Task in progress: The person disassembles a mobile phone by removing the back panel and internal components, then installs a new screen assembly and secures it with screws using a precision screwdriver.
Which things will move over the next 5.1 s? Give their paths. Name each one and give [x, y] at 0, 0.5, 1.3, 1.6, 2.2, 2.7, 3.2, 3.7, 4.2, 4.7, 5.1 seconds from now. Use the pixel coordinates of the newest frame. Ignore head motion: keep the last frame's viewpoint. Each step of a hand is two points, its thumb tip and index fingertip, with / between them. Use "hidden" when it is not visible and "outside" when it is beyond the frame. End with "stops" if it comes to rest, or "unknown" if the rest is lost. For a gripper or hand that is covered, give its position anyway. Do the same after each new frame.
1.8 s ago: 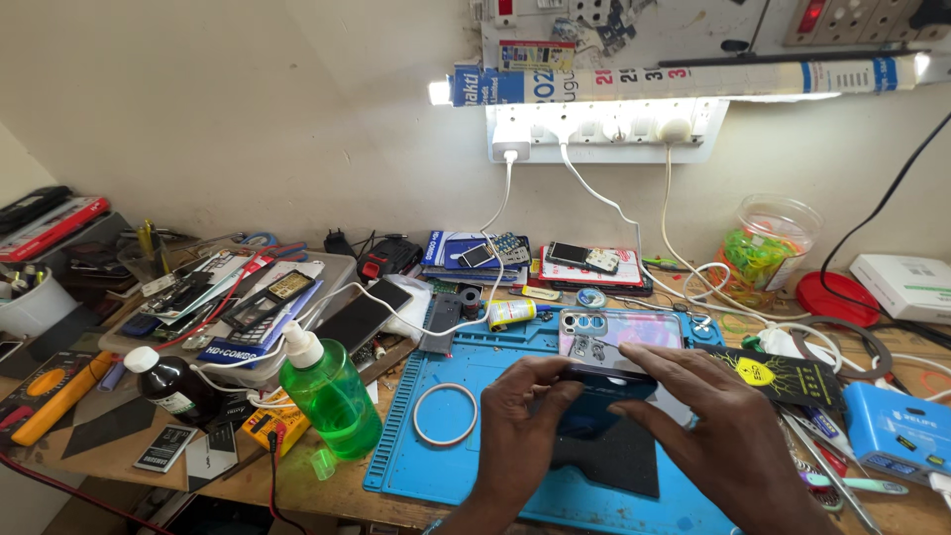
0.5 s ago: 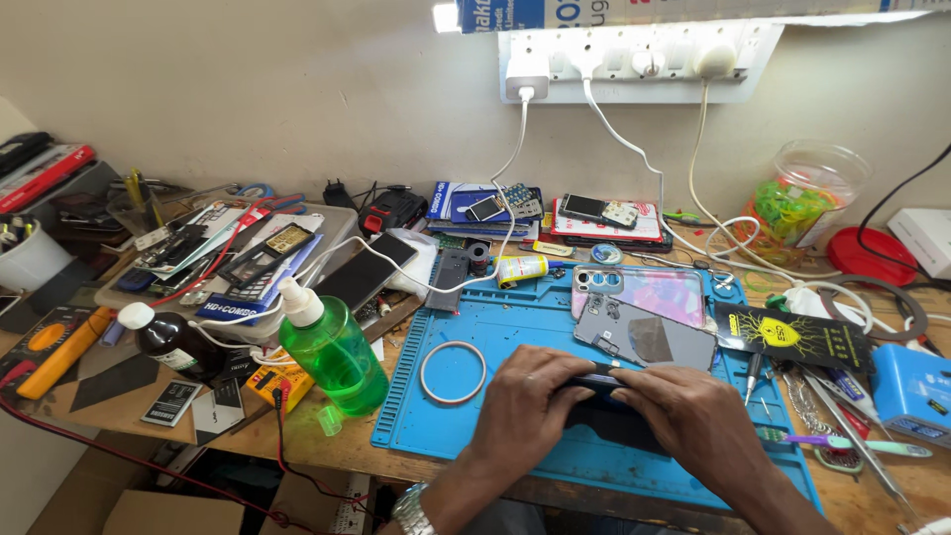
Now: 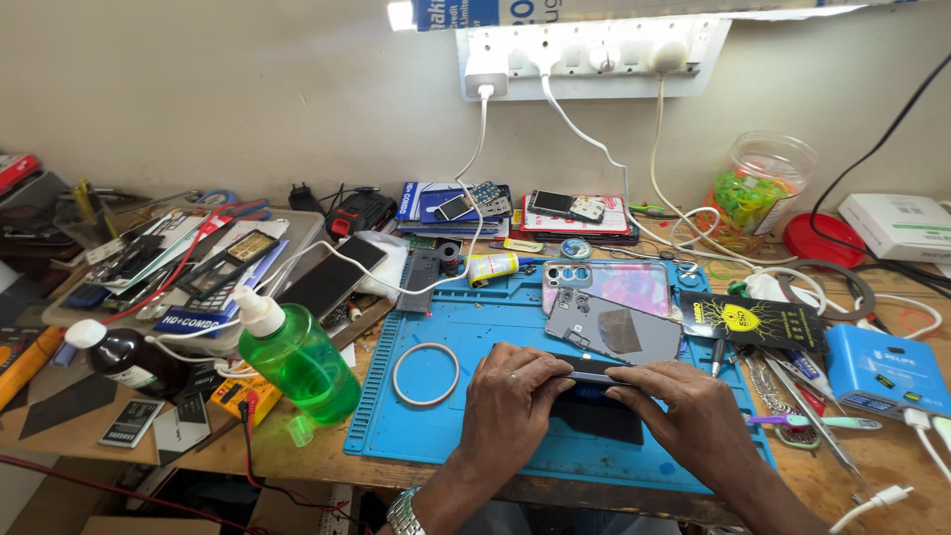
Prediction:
smartphone with open back: [591, 385] [596, 376] [595, 364] [596, 376] [582, 376] [575, 381] [578, 383] [577, 385] [590, 383] [589, 391] [573, 386]
left hand: [571, 383]/[568, 368] [563, 374]/[560, 360] [572, 353]/[573, 338] [573, 379]/[575, 355] [521, 366]/[521, 349] [543, 375]/[551, 358] [549, 379]/[556, 362] [523, 376]/[537, 357] [517, 398]/[523, 379] [551, 455]/[546, 413] [547, 425]/[555, 405]
right hand: [617, 401]/[617, 369] [638, 403]/[641, 364] [630, 364]/[634, 327] [627, 382]/[630, 355] [606, 391]/[612, 359] [600, 392]/[597, 360] [605, 393]/[603, 364] [632, 394]/[628, 363] [674, 406]/[689, 369] [619, 409]/[598, 381] [599, 413]/[591, 381]

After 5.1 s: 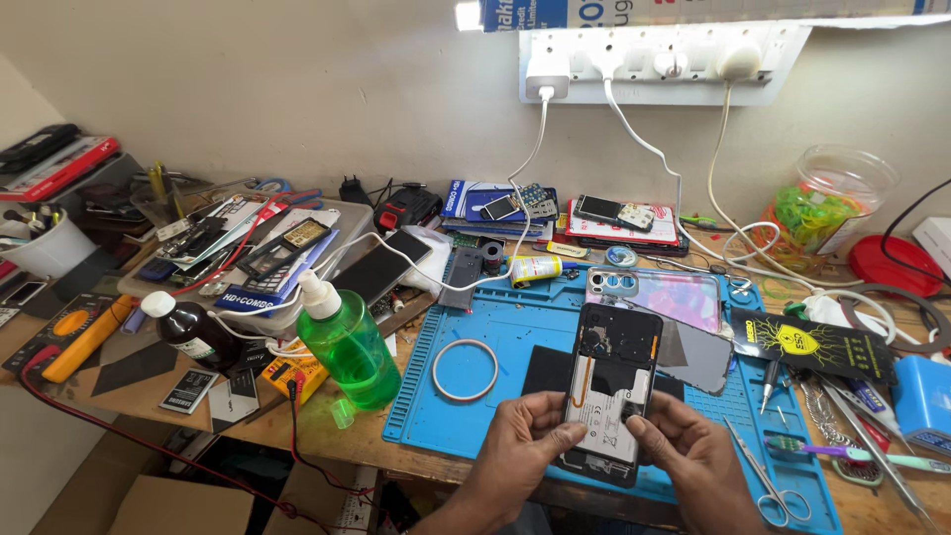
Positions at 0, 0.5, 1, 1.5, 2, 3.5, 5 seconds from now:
grey phone back panel: [684, 352] [684, 352] [684, 352] [684, 352] [684, 352] [674, 313] [480, 348]
pink and purple phone case: [655, 294] [655, 294] [655, 294] [655, 294] [655, 294] [655, 294] [669, 274]
left hand: [585, 430]/[593, 411] [544, 394]/[546, 337] [570, 437]/[559, 372] [557, 430]/[552, 343] [580, 458]/[570, 375] [552, 428]/[538, 365] [445, 374]/[442, 345]
right hand: [637, 423]/[628, 391] [636, 367]/[621, 365] [621, 457]/[630, 379] [634, 444]/[629, 370] [597, 485]/[612, 389] [710, 312]/[693, 295] [691, 319]/[690, 243]

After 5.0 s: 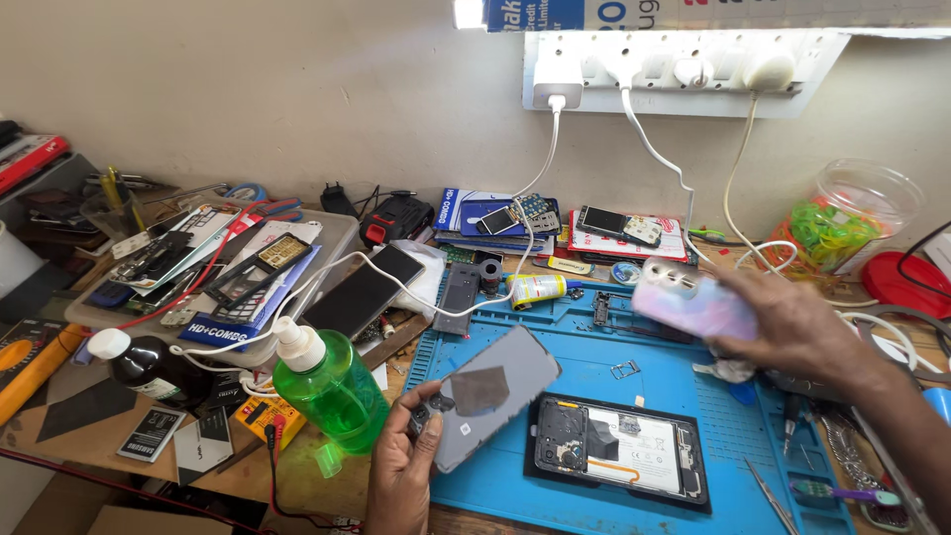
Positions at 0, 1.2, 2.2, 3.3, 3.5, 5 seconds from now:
smartphone with open back: [615, 447] [615, 447] [615, 447] [615, 447] [618, 445] [582, 437]
grey phone back panel: [483, 395] [470, 377] [467, 370] stops
pink and purple phone case: [694, 303] [724, 312] stops
black inner phone frame cover: [642, 321] [631, 242] [629, 226] stops
left hand: [441, 417]/[437, 381] [443, 426]/[434, 378] [513, 455]/[489, 383] [487, 418]/[455, 346] [531, 441]/[504, 369] [574, 514]/[599, 495]
right hand: [711, 346]/[710, 262] [654, 267]/[657, 264] [640, 382]/[633, 367] [667, 491]/[658, 399] [663, 498]/[651, 404] [645, 375]/[638, 364]

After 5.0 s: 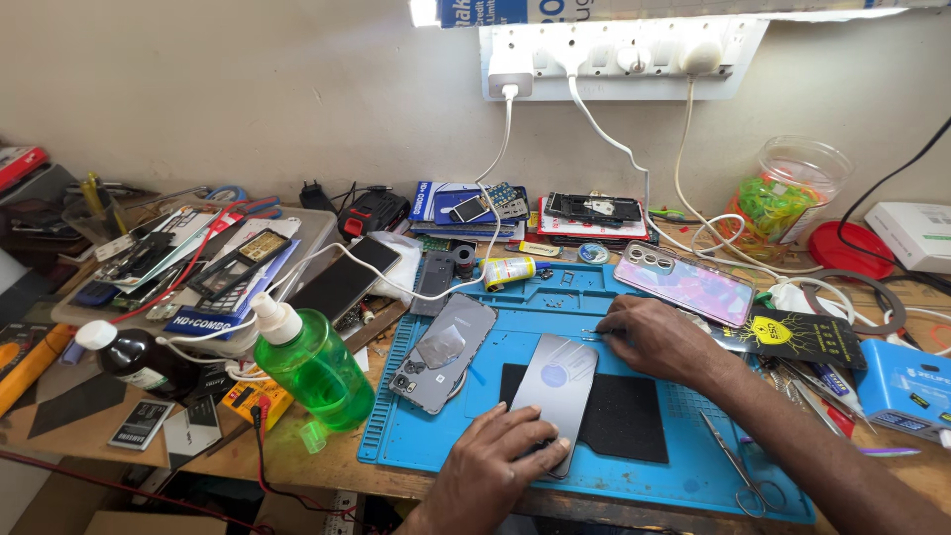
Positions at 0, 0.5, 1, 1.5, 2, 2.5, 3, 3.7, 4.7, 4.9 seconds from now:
smartphone with open back: [553, 398] [554, 394] [551, 404] [551, 404] [551, 404] [551, 404] [551, 404] [551, 404] [524, 350] [524, 366]
small SIM card tray: [591, 336] [597, 324] [581, 341] [581, 284] [580, 293] [581, 306] [581, 317] [588, 298] [626, 396] [627, 404]
left hand: [543, 462]/[564, 443] [540, 469]/[560, 435] [575, 330]/[580, 319] [566, 291]/[571, 275] [561, 292]/[566, 292] [574, 304]/[575, 304] [579, 309]/[581, 309] [578, 317]/[568, 297] [550, 366]/[541, 330] [570, 388]/[543, 341]
right hand: [609, 340]/[603, 331] [605, 334]/[612, 336] [598, 334]/[595, 329] [604, 304]/[595, 293] [596, 310]/[592, 293] [587, 320]/[595, 297] [584, 323]/[589, 292] [597, 310]/[592, 287] [624, 415]/[629, 374] [622, 424]/[630, 383]

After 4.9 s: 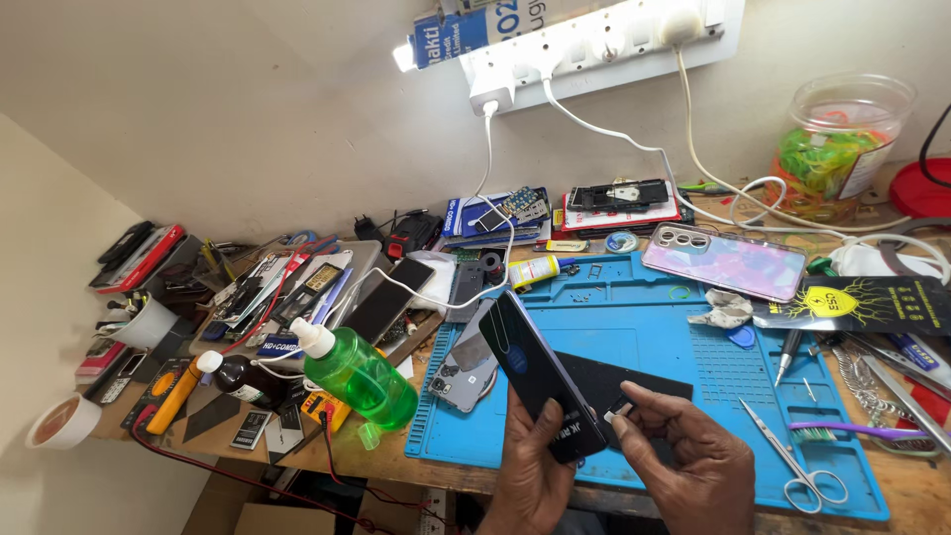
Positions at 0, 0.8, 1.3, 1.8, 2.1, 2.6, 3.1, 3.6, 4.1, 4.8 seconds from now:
smartphone with open back: [541, 376] [548, 389] [553, 389] [550, 388] [553, 387] [568, 390] [619, 450] [688, 422] [610, 411] [636, 414]
black precision screwdriver: [788, 354] [788, 354] [788, 354] [788, 354] [788, 354] [788, 354] [788, 354] [788, 354] [788, 354] [834, 368]
left hand: [552, 399]/[538, 353] [585, 413]/[525, 370] [584, 412]/[529, 370] [581, 411]/[525, 365] [583, 414]/[536, 366] [572, 412]/[545, 371] [527, 413]/[533, 396] [619, 530]/[620, 493] [591, 489]/[566, 400] [595, 477]/[587, 407]
right hand: [622, 431]/[628, 388] [627, 425]/[635, 399] [635, 423]/[644, 402] [620, 443]/[625, 420] [613, 451]/[618, 423] [616, 471]/[630, 431] [711, 482]/[723, 443] [707, 451]/[696, 413] [643, 388]/[642, 371] [819, 353]/[826, 309]

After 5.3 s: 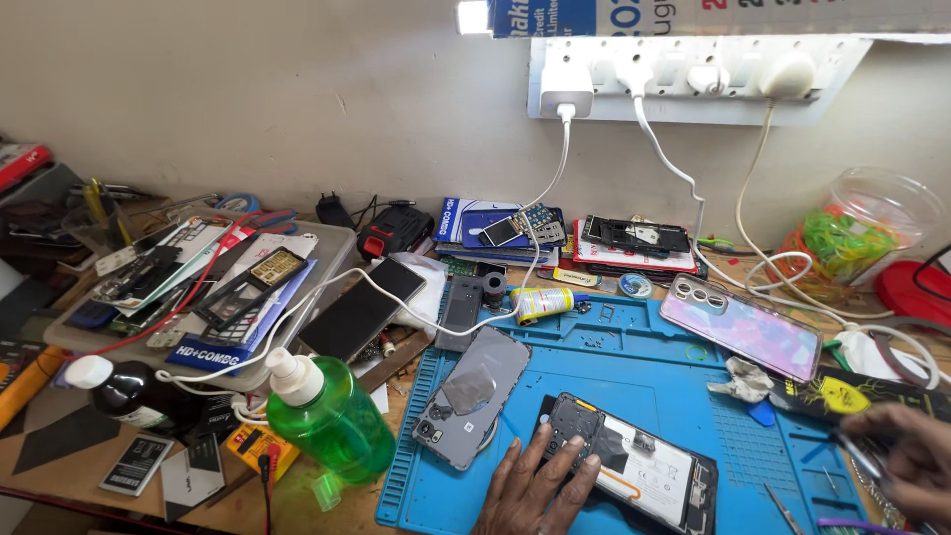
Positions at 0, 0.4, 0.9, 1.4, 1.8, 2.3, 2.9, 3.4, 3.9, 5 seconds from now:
black precision screwdriver: [862, 453] [695, 307] [646, 312] [634, 352] [612, 356] [613, 354] [613, 357] [618, 359] [615, 357] [583, 371]
left hand: [591, 515]/[591, 461] [576, 496]/[582, 456] [564, 487]/[570, 448] [583, 502]/[549, 445] [590, 508]/[557, 443] [590, 510]/[557, 442] [591, 510]/[556, 442] [592, 513]/[556, 442] [589, 511]/[556, 443] [599, 532]/[586, 461]
right hand: [852, 459]/[845, 406] [682, 322]/[687, 308] [639, 321]/[645, 309] [627, 361]/[656, 303] [601, 371]/[637, 309] [601, 369]/[635, 309] [598, 377]/[635, 312] [608, 375]/[640, 315] [611, 370]/[639, 313] [581, 397]/[585, 335]

